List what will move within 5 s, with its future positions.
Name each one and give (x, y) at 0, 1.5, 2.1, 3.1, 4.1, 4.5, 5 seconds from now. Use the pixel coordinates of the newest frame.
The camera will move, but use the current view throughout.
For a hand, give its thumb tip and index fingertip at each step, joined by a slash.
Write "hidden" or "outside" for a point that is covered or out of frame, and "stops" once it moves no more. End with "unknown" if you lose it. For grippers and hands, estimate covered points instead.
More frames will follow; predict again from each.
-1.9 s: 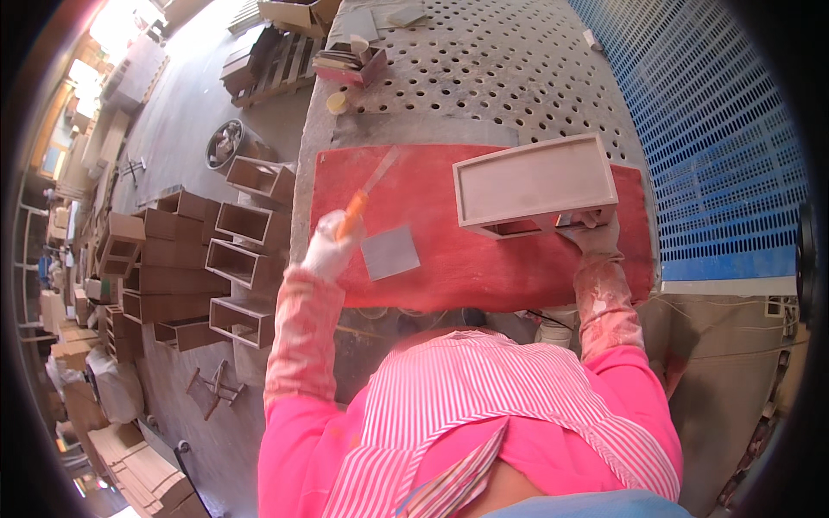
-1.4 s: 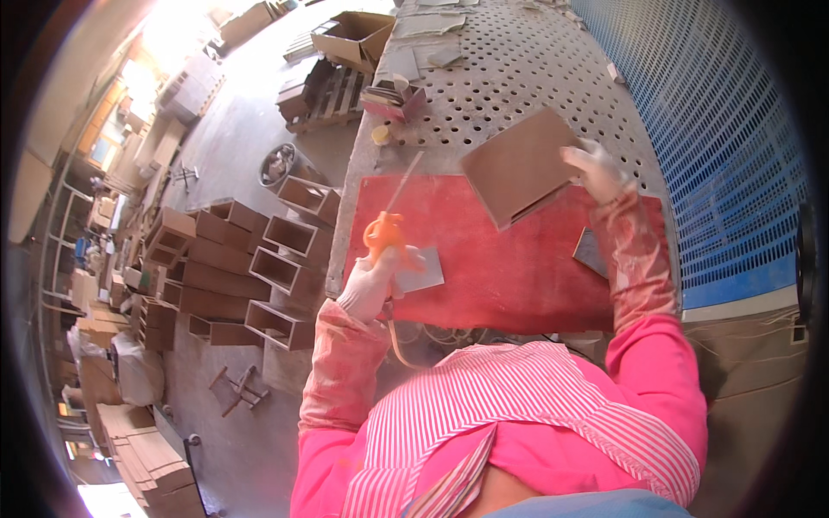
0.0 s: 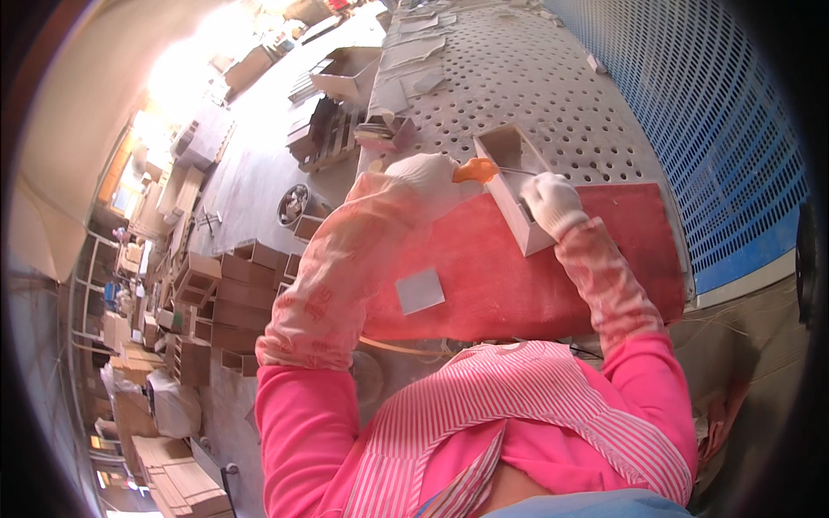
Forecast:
wooden box with two window openings: (521, 185) (478, 228) (395, 413) outside (360, 516) stops
left hand: (468, 175)/(440, 179) (416, 199)/(458, 201) (443, 400)/(450, 383) (390, 505)/(392, 512) (481, 456)/(489, 451) (484, 459)/(488, 454) (509, 486)/(513, 484)
right hand: (529, 195)/(531, 189) (578, 285)/(563, 271) (440, 300)/(424, 316) (379, 480)/(384, 477) (369, 497)/(374, 491) (390, 494)/(389, 492) (398, 416)/(402, 412)

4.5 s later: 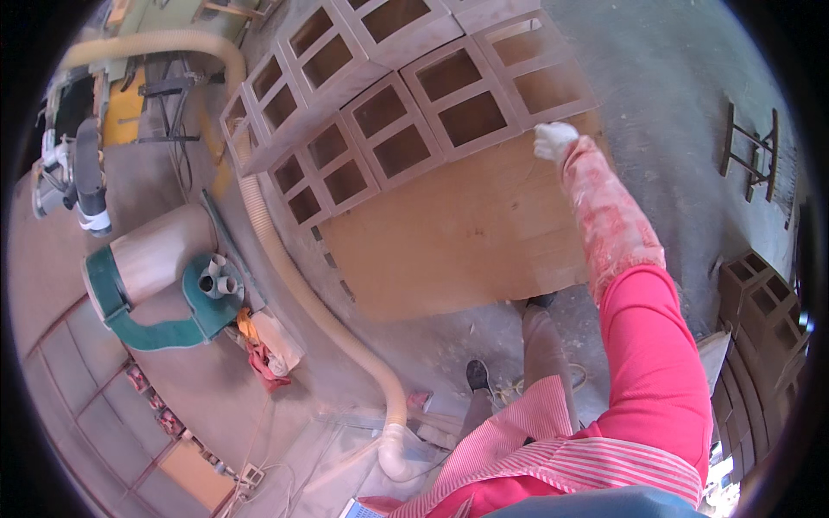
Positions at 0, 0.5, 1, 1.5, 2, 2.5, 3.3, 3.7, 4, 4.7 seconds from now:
left hand: (424, 439)/(424, 442) (380, 392)/(378, 397) (358, 307)/(353, 315) (465, 386)/(465, 373) (499, 429)/(502, 410) (398, 405)/(400, 394) (434, 414)/(426, 391) (546, 426)/(543, 412) (536, 420)/(536, 409) (652, 450)/(654, 433)
right hand: (531, 132)/(535, 135) (572, 357)/(571, 352) (524, 450)/(523, 446) outside unknown

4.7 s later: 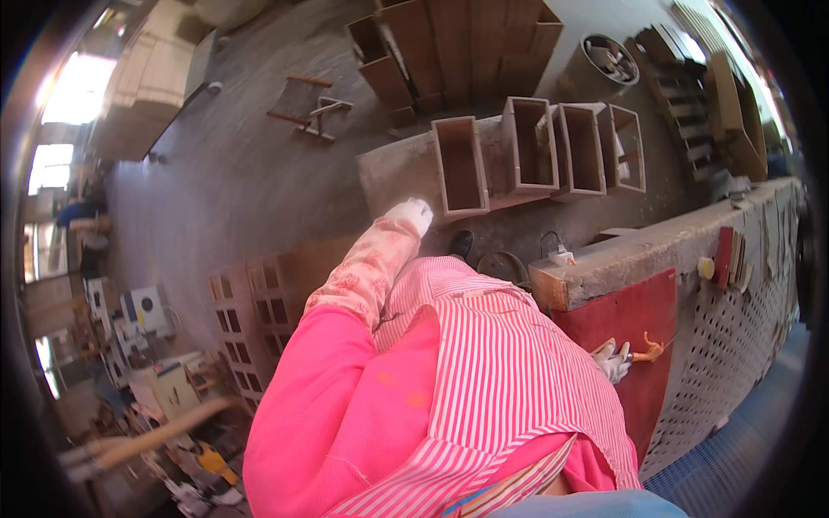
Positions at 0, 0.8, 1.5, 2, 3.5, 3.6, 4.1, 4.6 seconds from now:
wooden box with two window openings: (460, 166) (443, 164) (564, 215) (622, 405) (635, 422) (636, 421) (642, 438) (637, 407)
gray and yellow sanding block: (607, 468) (607, 468) (607, 468) (607, 468) (623, 460) (616, 452) (623, 472) (625, 461)
left hand: (428, 213)/(424, 213) (457, 207)/(445, 195) (488, 225)/(495, 193) (635, 336)/(634, 348) (615, 434)/(658, 422) (614, 432)/(656, 421) (620, 449)/(652, 440) (629, 459)/(640, 462)
right hand: (610, 342)/(627, 344) (605, 342)/(622, 345) (625, 374)/(645, 363) (612, 474)/(623, 450) (615, 469)/(630, 471) (607, 462)/(625, 464) (612, 484)/(633, 478) (611, 452)/(645, 448)

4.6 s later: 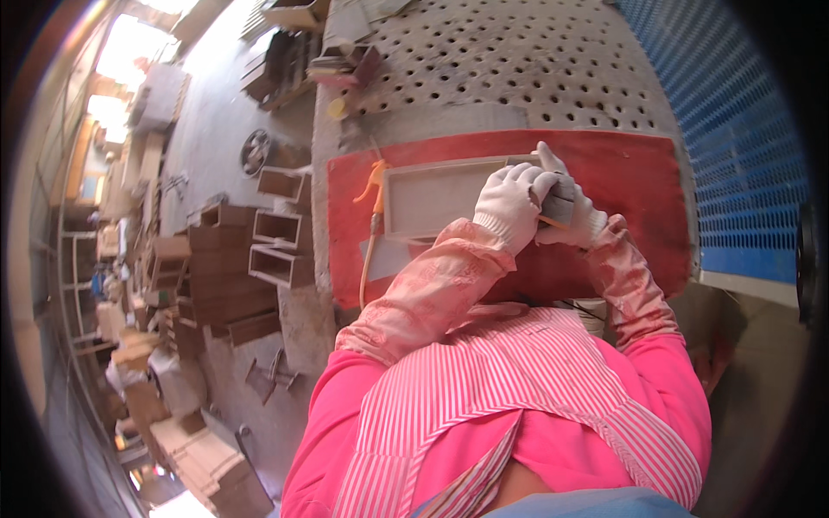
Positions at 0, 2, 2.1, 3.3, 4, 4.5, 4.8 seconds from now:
wooden box with two window openings: (453, 201) (490, 221) (488, 225) (472, 212) (463, 233) (460, 223) (467, 217)
gray and yellow sanding block: (557, 202) (376, 201) (375, 201) (395, 207) (374, 220) (469, 266) (452, 272)
left hand: (537, 204)/(547, 181) (370, 192)/(392, 195) (372, 188)/(394, 192) (505, 244)/(483, 228) (489, 258)/(492, 241) (424, 234)/(432, 221) (422, 239)/(430, 231)
right hand: (533, 230)/(523, 175) (536, 201)/(517, 187) (530, 225)/(513, 201) (428, 212)/(402, 180) (425, 218)/(411, 211) (497, 257)/(474, 235) (492, 261)/(468, 246)

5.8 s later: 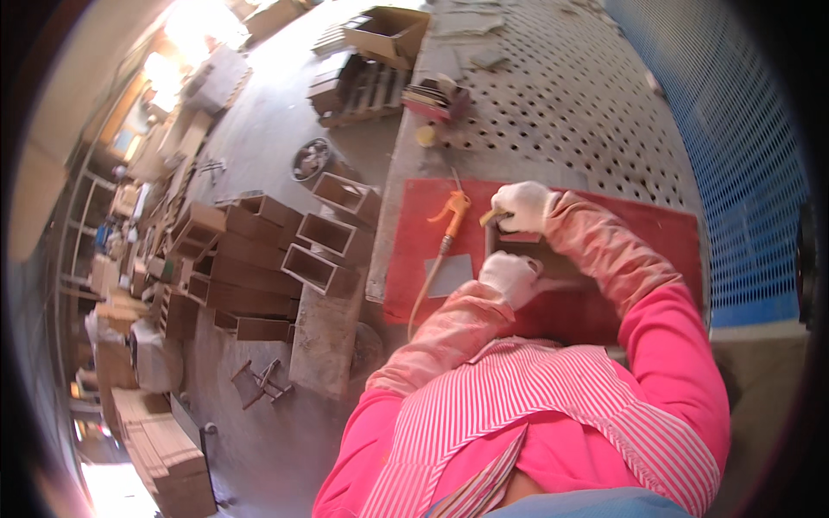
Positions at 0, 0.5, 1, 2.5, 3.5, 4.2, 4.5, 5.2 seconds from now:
wooden box with two window openings: (538, 253) (552, 247) (542, 229) (535, 245) (542, 246) (541, 246) (541, 246) (534, 266)
gray and yellow sanding block: (494, 216) (591, 220) (614, 266) (650, 252) (633, 253) (629, 253) (622, 234) (568, 226)
left hand: (552, 284)/(527, 276) (555, 261)/(531, 250) (527, 216)/(530, 218) (507, 296)/(511, 266) (524, 255)/(541, 266) (475, 245)/(483, 247) (539, 243)/(531, 224) (591, 211)/(592, 187)
right hand: (503, 225)/(499, 211) (597, 234)/(591, 224) (611, 270)/(607, 258) (653, 249)/(652, 252) (586, 282)/(571, 275) (605, 270)/(615, 262) (629, 249)/(628, 249) (549, 316)/(548, 304)

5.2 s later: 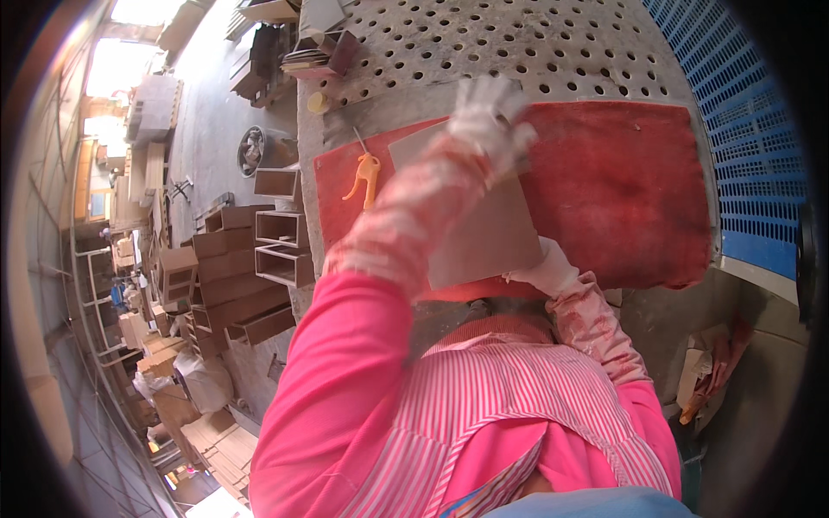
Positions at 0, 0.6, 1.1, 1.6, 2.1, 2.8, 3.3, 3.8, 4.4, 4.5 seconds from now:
wooden box with two window openings: (477, 214) (472, 203) (480, 203) (471, 199) (466, 219) (509, 247) (497, 239) (473, 196) stops
gray and yellow sanding block: (503, 161) (429, 153) (474, 122) (418, 148) (437, 254) (559, 229) (411, 203) (397, 215) (372, 236) (502, 204)
left hand: (528, 134)/(524, 100) (444, 118)/(439, 91) (492, 109)/(486, 75) (414, 114)/(400, 111) (448, 228)/(439, 195) (620, 220)/(633, 164) (426, 169)/(416, 166) (428, 221)/(433, 212) (386, 202)/(383, 165) (521, 218)/(507, 148)
right hand: (506, 271)/(503, 256) (512, 272)/(508, 260) (509, 275)/(509, 261) (516, 240)/(505, 228) (514, 269)/(493, 245) (531, 274)/(524, 238) (548, 282)/(539, 265) (537, 331)/(513, 288) (523, 244)/(514, 226) (521, 251)/(508, 224)

